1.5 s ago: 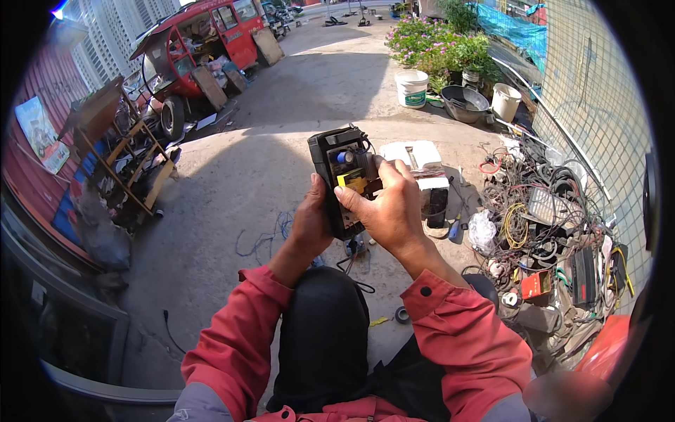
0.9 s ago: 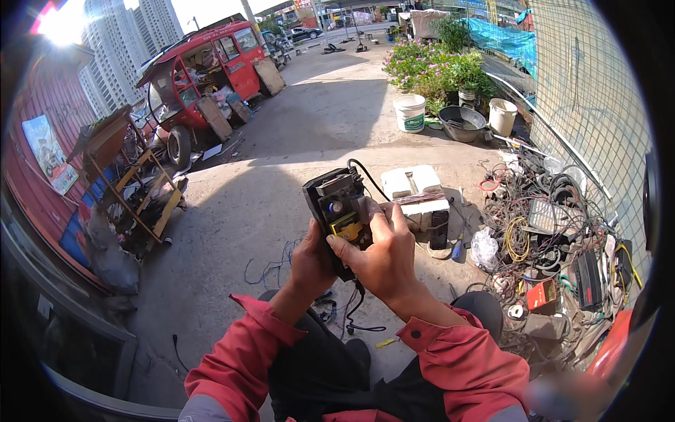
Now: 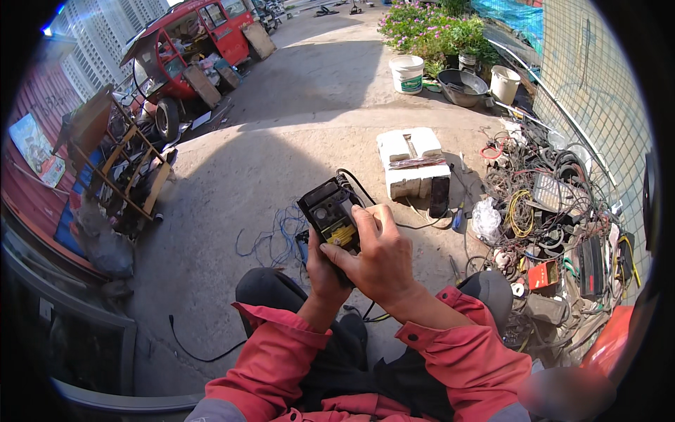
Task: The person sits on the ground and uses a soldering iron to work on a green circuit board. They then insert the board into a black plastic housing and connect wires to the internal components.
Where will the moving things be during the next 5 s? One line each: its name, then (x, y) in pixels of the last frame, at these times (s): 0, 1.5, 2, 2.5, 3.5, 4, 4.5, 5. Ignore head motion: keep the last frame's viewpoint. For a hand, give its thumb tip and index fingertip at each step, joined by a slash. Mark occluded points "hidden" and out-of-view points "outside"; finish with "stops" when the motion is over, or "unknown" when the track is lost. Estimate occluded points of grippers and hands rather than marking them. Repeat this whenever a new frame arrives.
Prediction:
left hand: (310, 229)/(342, 211) (332, 233)/(352, 215) (344, 231)/(359, 219) (345, 232)/(351, 215) (347, 229)/(355, 214) (348, 230)/(356, 216) (346, 231)/(353, 214) (354, 233)/(357, 214)
right hand: (330, 249)/(357, 209) (342, 254)/(363, 209) (388, 231)/(383, 222) (377, 252)/(374, 242) (376, 251)/(376, 242) (377, 250)/(376, 243) (415, 203)/(416, 203) (415, 185)/(417, 193)

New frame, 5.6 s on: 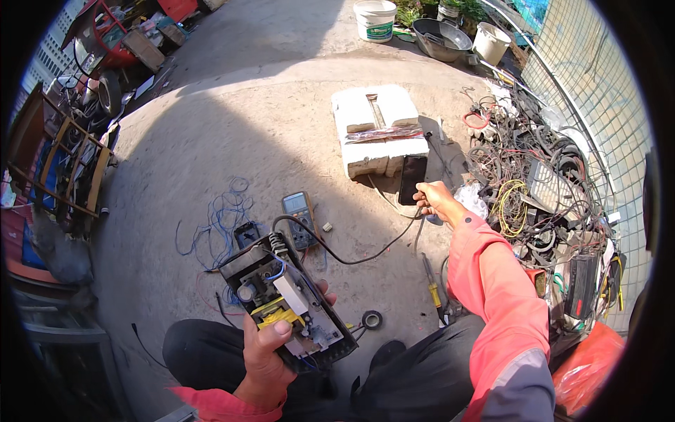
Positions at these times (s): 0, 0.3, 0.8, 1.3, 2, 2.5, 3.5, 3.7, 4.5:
black plastic charger housing with circuit board and cord: (287, 304) (283, 306) (283, 311) (286, 312) (294, 328) (300, 332) (312, 312) (309, 321) (310, 321)
left hand: (285, 324)/(296, 276) (282, 329)/(290, 282) (284, 334)/(293, 285) (289, 331)/(304, 280) (291, 345)/(312, 298) (296, 345)/(314, 309) unknown
right hand: (417, 185)/(417, 196) (415, 171)/(414, 186) (436, 156)/(431, 167) (453, 149)/(449, 163) (435, 242)/(431, 239) (353, 280)/(346, 292) (354, 275)/(345, 287) stops

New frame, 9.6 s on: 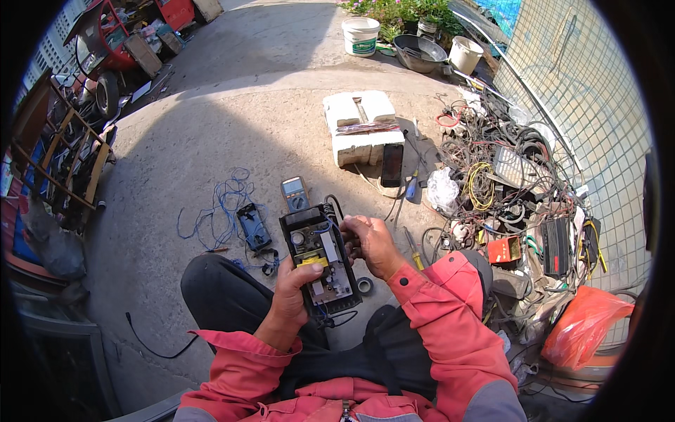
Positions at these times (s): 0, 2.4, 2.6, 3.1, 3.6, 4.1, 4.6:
black plastic charger housing with circuit board and cord: (320, 260) (338, 270) stops
left hand: (319, 268)/(332, 241) (337, 280)/(343, 256) stops
right hand: (349, 216)/(341, 231) (363, 210)/(355, 204) stops

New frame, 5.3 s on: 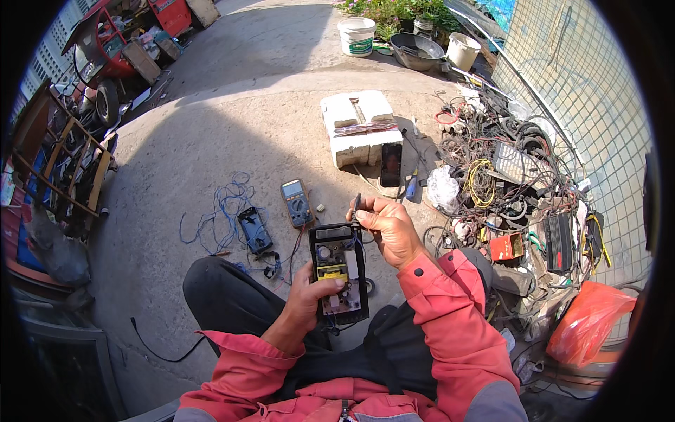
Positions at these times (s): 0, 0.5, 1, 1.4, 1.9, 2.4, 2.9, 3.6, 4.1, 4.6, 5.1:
right hand: (360, 215)/(352, 206) (358, 212)/(352, 207) (357, 214)/(352, 206) (358, 212)/(353, 205) (358, 213)/(353, 205) (360, 213)/(356, 205) (359, 213)/(354, 205) (353, 214)/(349, 209) (358, 209)/(347, 216) (353, 216)/(347, 215) (349, 232)/(340, 213)

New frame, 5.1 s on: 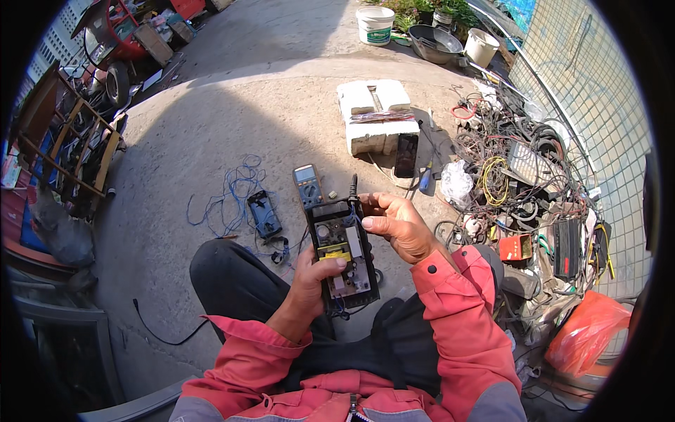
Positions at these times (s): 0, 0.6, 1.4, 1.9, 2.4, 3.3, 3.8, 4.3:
right hand: (366, 220)/(356, 201) (359, 223)/(355, 201) (361, 237)/(357, 218) (362, 236)/(357, 219) (362, 232)/(358, 216) (362, 228)/(358, 218) stops

